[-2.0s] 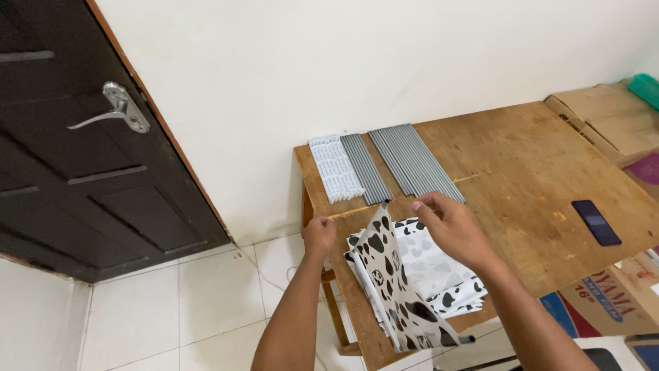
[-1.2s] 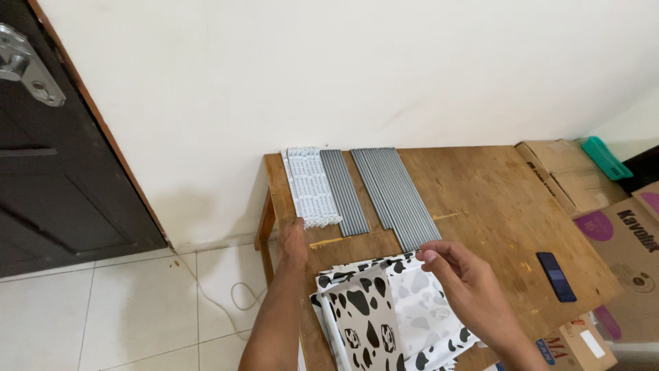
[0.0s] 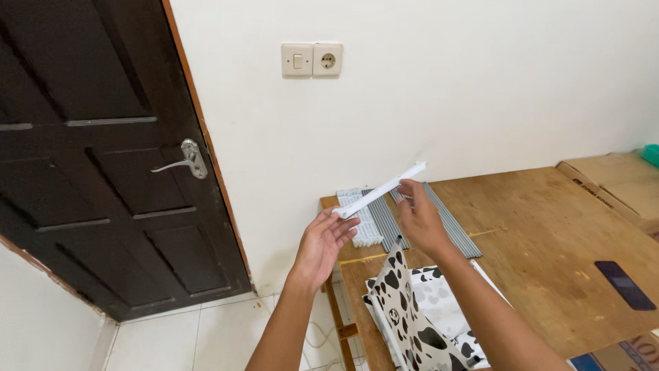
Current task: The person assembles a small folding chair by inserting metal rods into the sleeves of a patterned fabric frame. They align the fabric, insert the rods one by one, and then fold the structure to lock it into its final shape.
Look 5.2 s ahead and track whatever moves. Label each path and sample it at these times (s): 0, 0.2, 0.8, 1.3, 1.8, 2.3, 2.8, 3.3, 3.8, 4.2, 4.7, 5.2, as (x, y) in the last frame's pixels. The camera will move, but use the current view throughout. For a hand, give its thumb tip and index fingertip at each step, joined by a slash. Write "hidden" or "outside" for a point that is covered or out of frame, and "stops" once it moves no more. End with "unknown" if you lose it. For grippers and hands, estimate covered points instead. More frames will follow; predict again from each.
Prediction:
white plastic connector bar: (381, 191) (400, 197) (420, 209) (442, 254) (446, 269) (445, 284) (442, 288) (447, 295) (448, 290) stops
cow-print fabric panel with rods and end bar: (407, 314) (407, 314) (407, 314) (416, 324) (417, 322) (417, 325) (413, 322) (419, 323) (414, 313) (408, 312) (420, 315) (418, 317)
left hand: (335, 213)/(343, 212) (366, 232)/(372, 227) (373, 197)/(386, 204) (413, 243)/(414, 235) (410, 244)/(412, 236) (408, 243)/(411, 232) (411, 234)/(416, 239) (414, 230)/(415, 241) (411, 223)/(410, 236) (403, 221)/(403, 236) (408, 220)/(406, 231) (408, 220)/(406, 230)
right hand: (400, 197)/(404, 180) (416, 191)/(416, 183) (418, 220)/(415, 203) (438, 244)/(436, 237) (434, 257)/(427, 239) (428, 260)/(424, 245) (421, 267)/(417, 242) (480, 337)/(472, 336) (478, 365)/(484, 350) (478, 355)/(487, 360) (480, 351)/outside (475, 353)/outside

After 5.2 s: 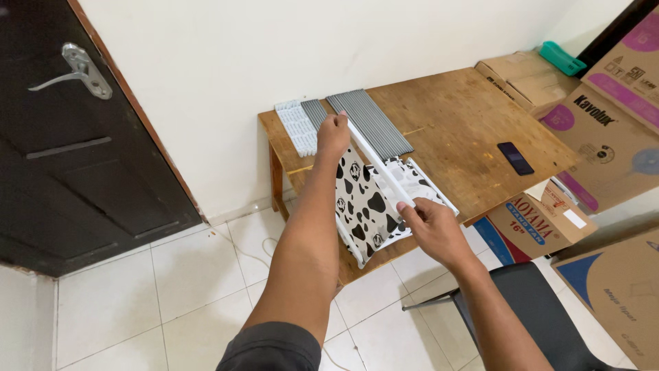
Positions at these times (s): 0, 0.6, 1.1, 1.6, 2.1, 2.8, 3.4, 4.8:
cow-print fabric panel with rods and end bar: (360, 201) (361, 191) (349, 196) (350, 197) (346, 195) (342, 193) (357, 196) (354, 196)
left hand: (343, 111)/(343, 123) (359, 161)/(360, 166) (406, 224)/(395, 213) (402, 226)/(398, 217) (403, 224)/(399, 215) (407, 227)/(401, 213) (333, 105)/(326, 113) (337, 112)/(345, 125)
right hand: (402, 205)/(406, 223) (404, 205)/(408, 225) (401, 206)/(406, 219) (403, 206)/(404, 216) (407, 202)/(405, 214) (404, 209)/(412, 217) (412, 200)/(401, 214) (405, 206)/(391, 218)

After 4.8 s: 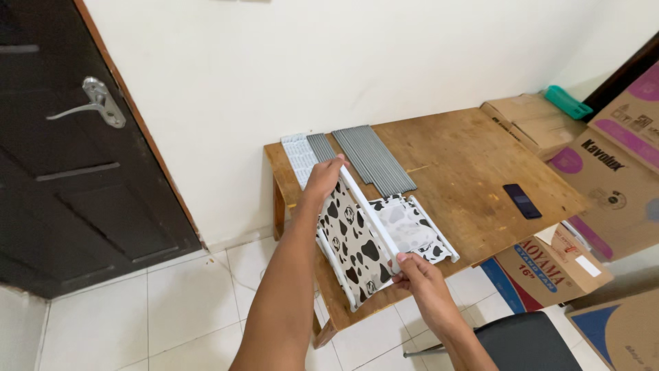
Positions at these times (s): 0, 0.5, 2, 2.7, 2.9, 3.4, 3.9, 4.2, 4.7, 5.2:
white plastic connector bar: (370, 214) (373, 220) (385, 209) stops
left hand: (340, 157)/(348, 169) (345, 160)/(329, 161) (397, 276)/(379, 275) (387, 270)/(360, 266) (379, 268)/(348, 270) (378, 262)/(356, 263) (387, 263)/(363, 271) (378, 267)/(350, 274) (366, 282)/(349, 268) (373, 282)/(359, 272)
right hand: (404, 256)/(390, 267) (408, 251)/(393, 262) (413, 240)/(411, 236) (408, 250)/(402, 243) (410, 246)/(405, 242) (413, 250)/(407, 245) (401, 214)/(393, 201) (400, 218)/(393, 204) (402, 219)/(398, 211) (399, 211)/(397, 208)

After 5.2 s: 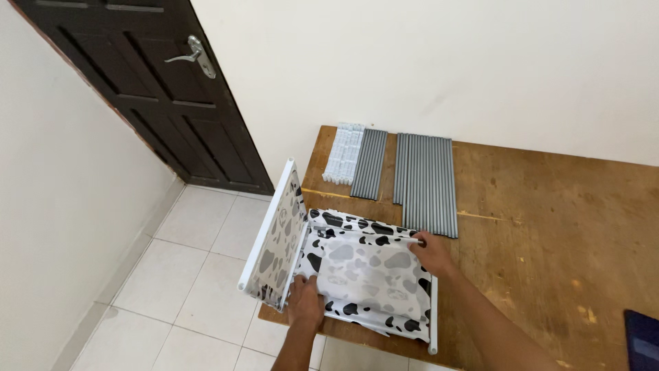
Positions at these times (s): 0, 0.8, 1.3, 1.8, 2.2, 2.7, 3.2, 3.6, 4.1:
cow-print fabric panel with two rods: (369, 272) (393, 241) (393, 235) (391, 261) (381, 281) (382, 266) (384, 252) (385, 251) (438, 262)
left hand: (321, 295)/(315, 279) (330, 278)/(328, 271) (328, 260)/(313, 244) (320, 245)/(311, 231) (318, 250)/(308, 234) (318, 241)/(313, 227) (317, 236)/(312, 222) (317, 230)/(311, 215) (356, 266)/(350, 258)
right hand: (410, 244)/(414, 240) (461, 211)/(454, 210) (471, 214)/(456, 214) (465, 247)/(456, 248) (450, 278)/(445, 282) (447, 272)/(442, 271) (453, 265)/(447, 264) (455, 263)/(450, 260) (517, 214)/(509, 213)

